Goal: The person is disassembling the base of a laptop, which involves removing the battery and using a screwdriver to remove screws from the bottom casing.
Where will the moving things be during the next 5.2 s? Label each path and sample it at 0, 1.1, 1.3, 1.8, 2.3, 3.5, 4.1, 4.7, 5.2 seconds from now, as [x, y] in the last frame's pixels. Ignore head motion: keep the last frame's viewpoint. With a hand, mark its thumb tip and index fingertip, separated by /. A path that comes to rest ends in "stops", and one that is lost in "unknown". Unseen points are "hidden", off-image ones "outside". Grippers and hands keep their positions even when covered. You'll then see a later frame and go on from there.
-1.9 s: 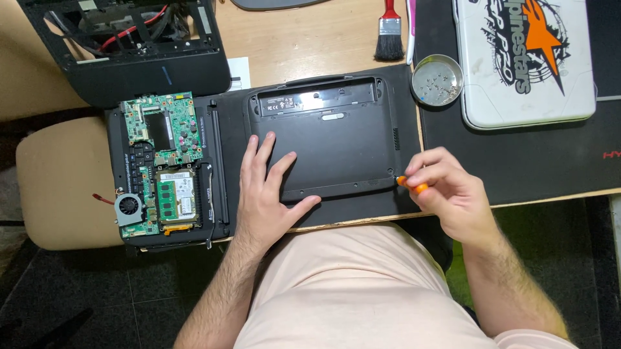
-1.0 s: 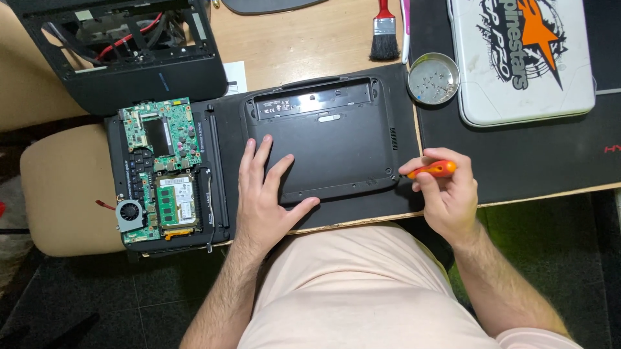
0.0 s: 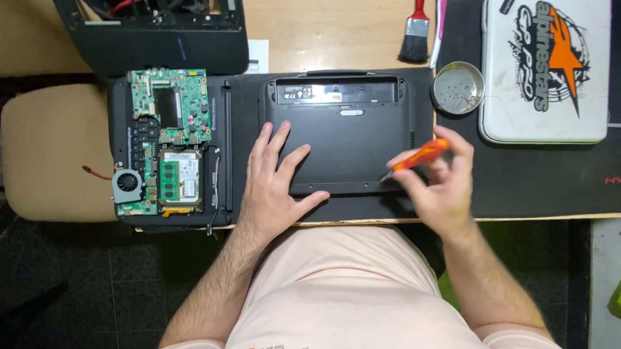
orange and red screwdriver: [417, 157] [391, 185] [388, 186] [377, 190] [379, 188] [383, 185] [382, 190] [388, 186] [406, 177]
right hand: [394, 172]/[434, 131] [376, 186]/[409, 179] [385, 188]/[404, 181] [391, 200]/[385, 192] [396, 186]/[377, 189] [398, 182]/[373, 179] [396, 189]/[381, 186] [370, 199]/[377, 166] [397, 176]/[398, 169]

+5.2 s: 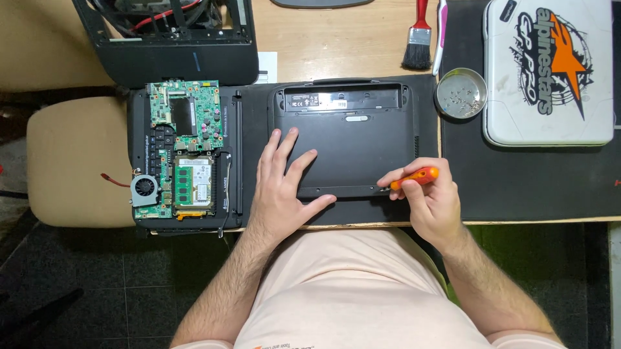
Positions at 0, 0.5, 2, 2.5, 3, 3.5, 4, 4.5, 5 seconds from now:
orange and red screwdriver: [412, 178] [403, 180] [391, 190] [391, 181] [424, 164] [529, 85] [388, 156] [339, 170] [325, 187]
right hand: [403, 178]/[404, 172] [391, 180]/[397, 173] [387, 199]/[384, 185] [382, 189]/[386, 165] [412, 168]/[426, 150] [504, 81]/[509, 83] [380, 165]/[403, 138] [330, 179]/[343, 152] [321, 192]/[324, 179]

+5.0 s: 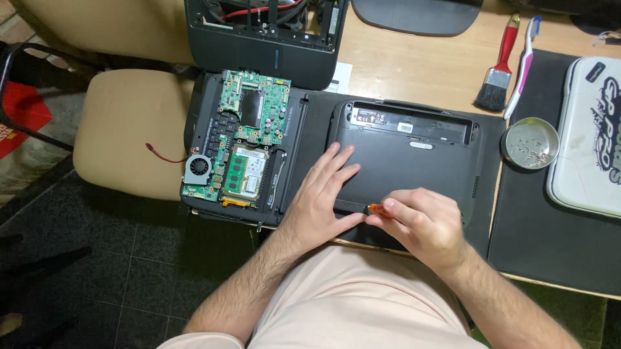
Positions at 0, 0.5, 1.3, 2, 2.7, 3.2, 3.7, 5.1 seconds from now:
orange and red screwdriver: [378, 208] [380, 212] [376, 211] [374, 214] [381, 213] [386, 201] [375, 212] [391, 197]
right hand: [371, 212]/[381, 201] [381, 218]/[377, 209] [383, 212]/[361, 207] [379, 220]/[366, 198] [372, 227]/[373, 198] [388, 206]/[377, 187] [377, 216]/[360, 198] [382, 201]/[386, 187]

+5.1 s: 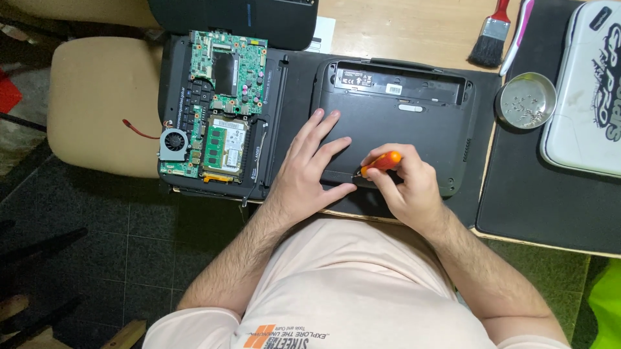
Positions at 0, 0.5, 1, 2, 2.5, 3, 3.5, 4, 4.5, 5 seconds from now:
orange and red screwdriver: [380, 163] [488, 152] [607, 115] [529, 173] [539, 179] [532, 178] [506, 194] [481, 165] [545, 180] [544, 175]
gray and white laptop without keyboard: [393, 127] [393, 127] [393, 127] [395, 130] [398, 126] [416, 165] [422, 148] [368, 148] [391, 170] [389, 172]
left hand: [354, 186]/[351, 141] [355, 185]/[349, 143] [346, 174]/[334, 122] [289, 151]/[308, 94] [296, 178]/[301, 99] [378, 175]/[353, 110] [381, 179]/[396, 112] [286, 147]/[303, 126] [310, 164]/[312, 133] [322, 225]/[337, 153]
right hand: [371, 167]/[375, 152] [492, 145]/[497, 147] [577, 101]/[580, 104] [512, 170]/[490, 179] [530, 178]/[502, 181] [544, 181]/[515, 187] [443, 213]/[465, 209] [427, 173]/[456, 180] [486, 181]/[513, 192] [494, 176]/[511, 189]

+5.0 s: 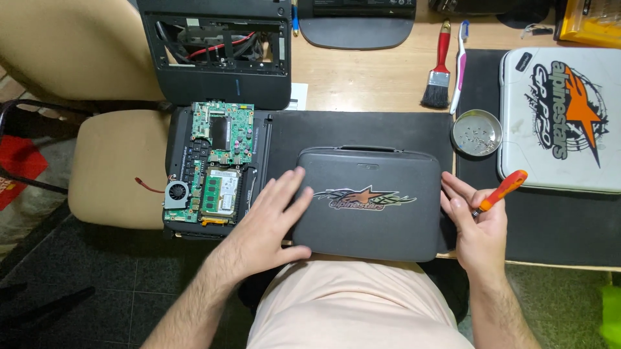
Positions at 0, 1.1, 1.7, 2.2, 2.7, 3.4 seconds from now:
orange and red screwdriver: [499, 193] [493, 188] [498, 185] [502, 182] [496, 199] [481, 226]
gray and white laptop without keyboard: [367, 203] [368, 203] [374, 163] [372, 178] [372, 235] [372, 260]
left hand: [310, 256]/[315, 189] [289, 158]/[321, 146] [307, 142]/[306, 128] [297, 155]/[310, 149] [299, 204]/[312, 201] [305, 239]/[300, 221]
right hand: [458, 198]/[474, 208] [498, 195]/[468, 203] [457, 190]/[469, 196] [464, 194]/[478, 198] [451, 219]/[475, 216] [443, 248]/[470, 247]

